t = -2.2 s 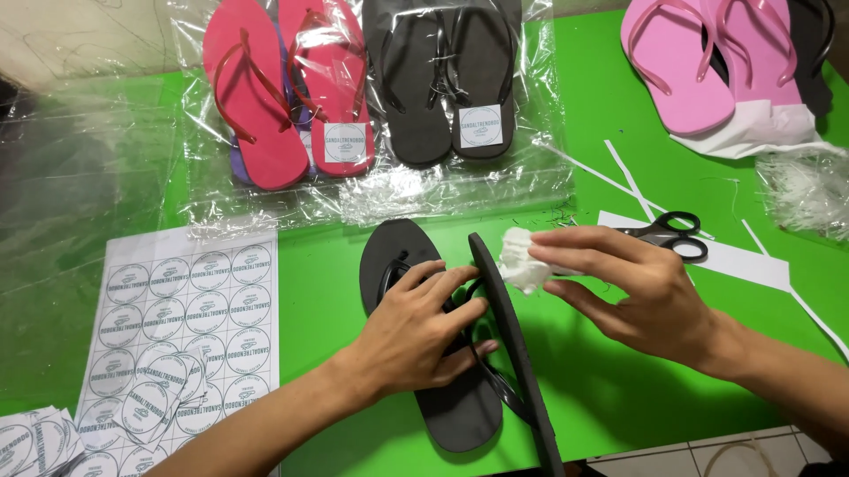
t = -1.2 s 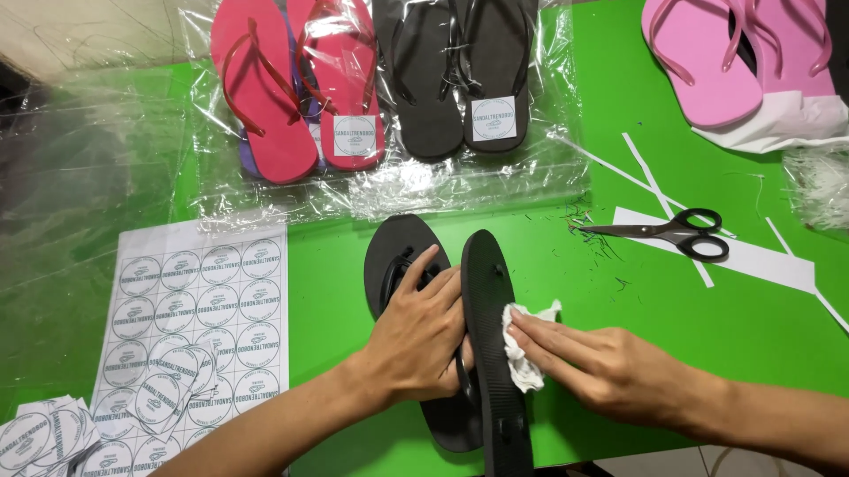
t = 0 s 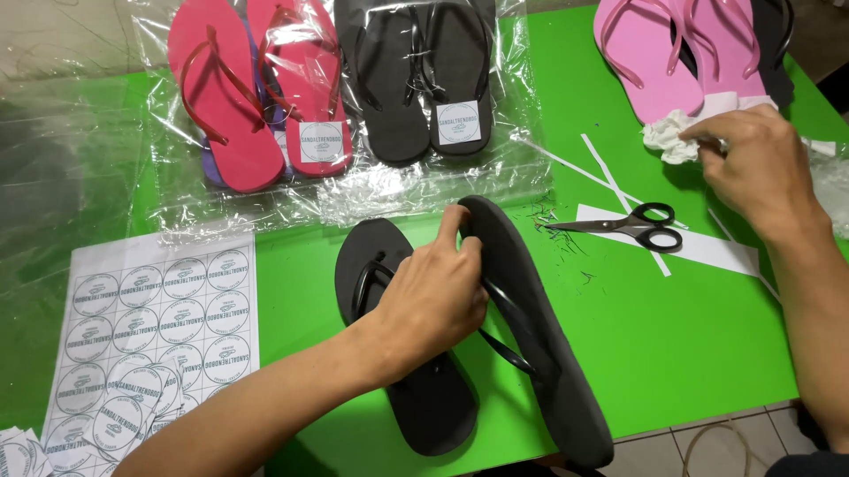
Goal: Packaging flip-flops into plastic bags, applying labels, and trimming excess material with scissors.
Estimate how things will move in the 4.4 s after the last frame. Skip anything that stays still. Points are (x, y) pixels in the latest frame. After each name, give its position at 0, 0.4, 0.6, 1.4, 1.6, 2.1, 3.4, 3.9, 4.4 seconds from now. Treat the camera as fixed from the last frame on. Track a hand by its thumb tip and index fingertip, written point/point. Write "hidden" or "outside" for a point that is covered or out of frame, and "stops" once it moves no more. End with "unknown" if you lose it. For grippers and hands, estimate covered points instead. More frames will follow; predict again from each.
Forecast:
black flip-flop: (541, 331) (523, 315) (521, 316) (518, 316) (520, 320) (527, 335) (504, 318) stops
black-handled scissors: (626, 227) (626, 227) (626, 227) (634, 211) (636, 200) (622, 213) (622, 195) (588, 221) (589, 239)
left hand: (464, 284)/(461, 273) (469, 264)/(477, 261) (477, 264)/(469, 261) (459, 280)/(466, 240) (451, 281)/(458, 253) (460, 275)/(468, 275) (448, 269)/(439, 203) (421, 262)/(427, 232) (436, 260)/(438, 247)
right hand: (703, 154)/(688, 135) (705, 177)/(687, 139) (685, 213)/(671, 194) (686, 227)/(638, 191) (691, 219)/(644, 181) (652, 212)/(640, 196) (642, 200)/(640, 172) (595, 265)/(575, 231) (595, 285)/(573, 243)

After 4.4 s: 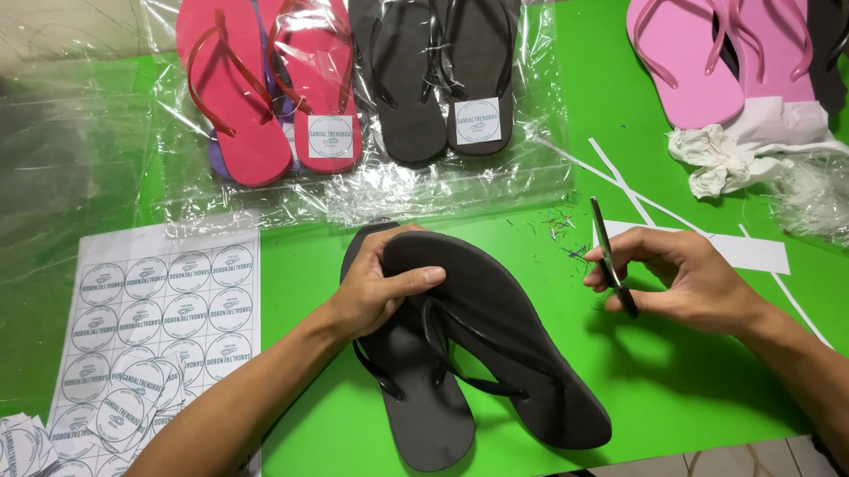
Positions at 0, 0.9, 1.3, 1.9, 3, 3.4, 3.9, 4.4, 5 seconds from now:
black flip-flop: (509, 337) (526, 337) (518, 342) (515, 337) (466, 329) (476, 342) (480, 352) stops
black-handled scissors: (609, 261) (600, 283) (578, 258) (588, 280) (577, 292) (568, 298) (560, 312) (565, 310) (568, 318)
left hand: (443, 275)/(446, 260) (455, 289)/(457, 264) (452, 282)/(458, 265) (453, 278)/(451, 258) (431, 238)/(443, 218) (461, 257)/(456, 261) (472, 282)/(468, 281) (468, 283)/(459, 282) (470, 297)/(466, 284)
right hand: (612, 304)/(590, 258) (600, 335)/(588, 279) (583, 301)/(571, 255) (583, 318)/(569, 265) (577, 343)/(559, 286) (562, 353)/(553, 292) (568, 369)/(556, 309) (574, 364)/(562, 306) (586, 374)/(575, 313)

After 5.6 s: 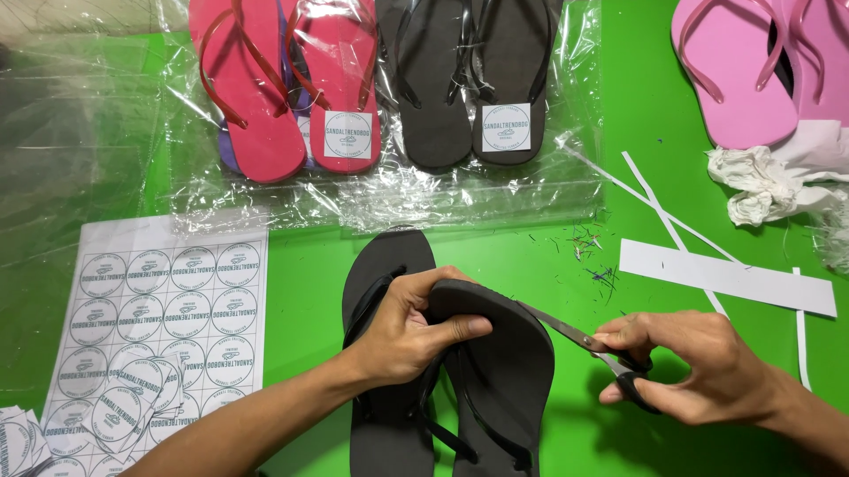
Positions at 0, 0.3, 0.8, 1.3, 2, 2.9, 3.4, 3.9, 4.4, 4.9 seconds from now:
black flip-flop: (497, 388) (498, 387) (496, 386) (495, 384) (493, 384) (479, 386) stops
left hand: (490, 325)/(484, 311) (493, 324)/(485, 312) (495, 325)/(487, 314) (499, 323)/(494, 312) (499, 323)/(491, 316) (502, 322)/(494, 316) stops
right hand: (611, 395)/(606, 342) (613, 412)/(605, 345) (606, 396)/(601, 343) (609, 408)/(602, 343) (610, 390)/(605, 338) (606, 402)/(599, 341) (600, 396)/(594, 341) (604, 393)/(598, 338) (603, 406)/(594, 346) (603, 390)/(595, 342)

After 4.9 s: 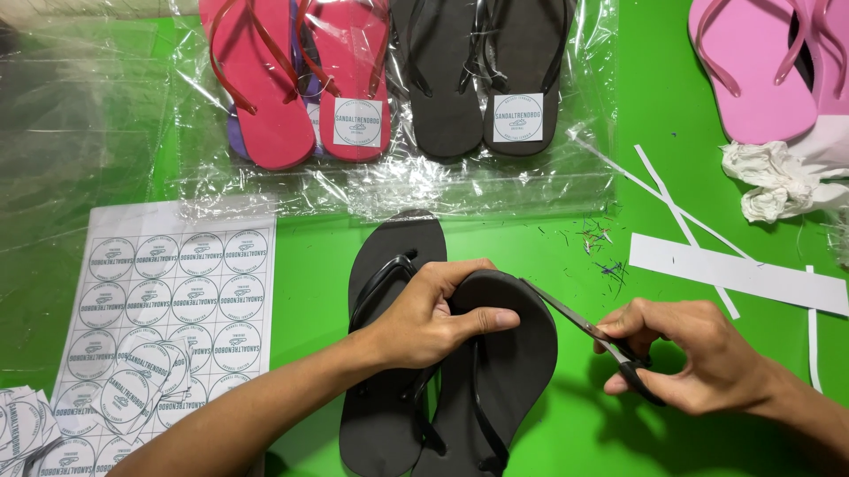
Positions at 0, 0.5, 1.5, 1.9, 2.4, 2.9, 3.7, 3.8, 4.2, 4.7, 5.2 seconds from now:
black flip-flop: (487, 379) (474, 389) (474, 385) (483, 380) (520, 395) (461, 381) (453, 373) (452, 374) (450, 372) (449, 370) (455, 383)
black-handled scissors: (600, 337) (602, 346) (608, 332) (615, 329) (646, 317) (628, 328) (612, 328) (606, 332) (594, 336) (605, 325) (618, 335)
left hand: (516, 317)/(509, 311) (516, 330)/(506, 324) (516, 329)/(507, 324) (515, 308)/(502, 292) (572, 307)/(556, 312) (537, 306)/(523, 301) (520, 296)/(507, 293) (518, 294)/(507, 291) (516, 290)/(506, 288) (516, 290)/(506, 288) (532, 317)/(516, 310)
right hand: (611, 384)/(605, 336) (616, 413)/(608, 351) (618, 399)/(612, 340) (616, 390)/(617, 330) (644, 376)/(650, 315) (639, 388)/(637, 324) (615, 382)/(620, 327) (607, 385)/(615, 330) (592, 388)/(603, 334) (599, 378)/(609, 325) (635, 395)/(628, 338)

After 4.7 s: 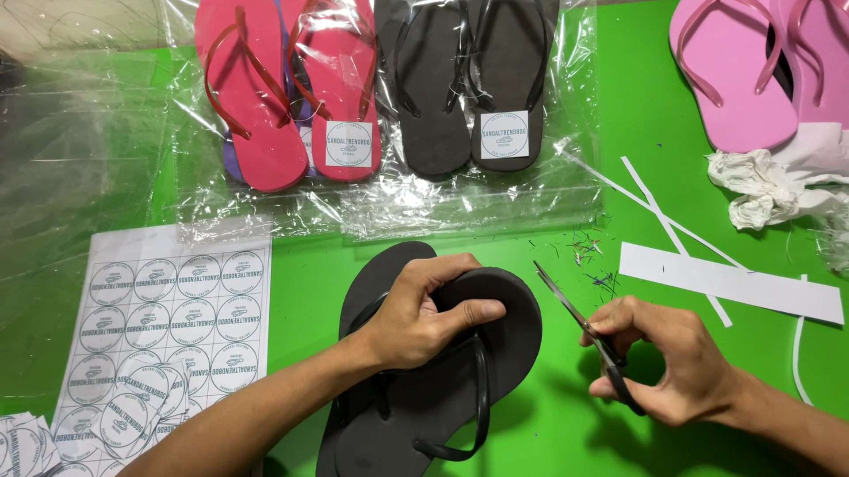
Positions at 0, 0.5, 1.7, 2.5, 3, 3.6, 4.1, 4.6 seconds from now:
black flip-flop: (438, 387) (443, 400) (438, 407) (439, 408) (441, 411) (451, 421) (492, 388) (499, 392)
black-handled scissors: (594, 337) (607, 347) (619, 348) (623, 347) (617, 353) (601, 334) (668, 294) (674, 301)
left hand: (501, 306)/(493, 303) (517, 332)/(503, 326) (518, 336)/(496, 332) (518, 338)/(495, 335) (521, 342)/(489, 340) (536, 361)/(487, 354) (517, 355)/(555, 321) (514, 346)/(561, 318)
right hand: (590, 390)/(598, 337) (626, 407)/(618, 350) (637, 409)/(622, 352) (634, 404)/(625, 348) (636, 413)/(628, 362) (589, 393)/(597, 332) (618, 341)/(644, 315) (626, 342)/(656, 316)

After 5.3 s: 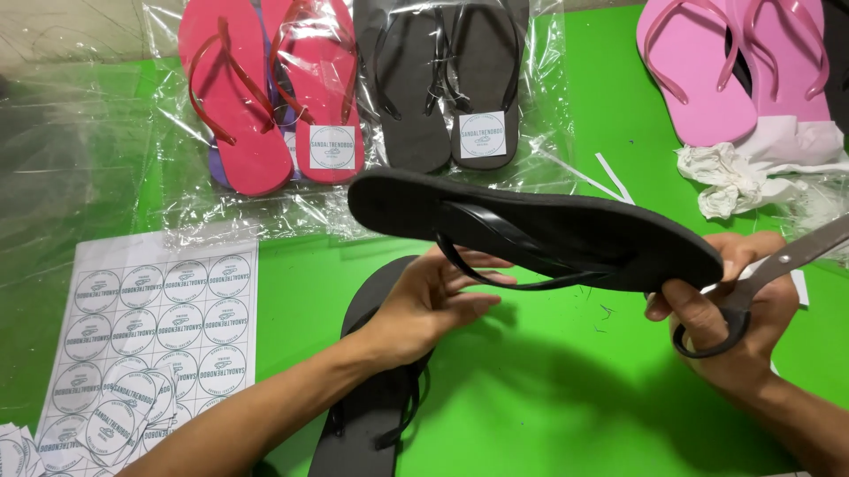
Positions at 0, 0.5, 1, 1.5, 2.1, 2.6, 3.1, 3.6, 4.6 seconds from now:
black flip-flop: (537, 236) (447, 276) (415, 246) (423, 255) (383, 280) (372, 253) (373, 267) stops
black-handled scissors: (746, 288) (649, 309) (618, 309) (593, 323) (575, 329) (592, 327) (590, 338) (589, 335) (595, 339)
left hand: (488, 301)/(482, 281) (480, 321)/(480, 284) (460, 295)/(459, 278) (478, 321)/(472, 266) (471, 323)/(472, 303) (456, 308)/(446, 279) (451, 311)/(464, 287) (459, 307)/(465, 288) (462, 309)/(465, 292)
right hand: (672, 290)/(722, 275) (566, 366)/(611, 332) (601, 365)/(607, 309) (559, 355)/(583, 323) (554, 380)/(565, 335) (581, 391)/(595, 326) (579, 395)/(602, 333) (571, 380)/(604, 331) (579, 387)/(607, 334)

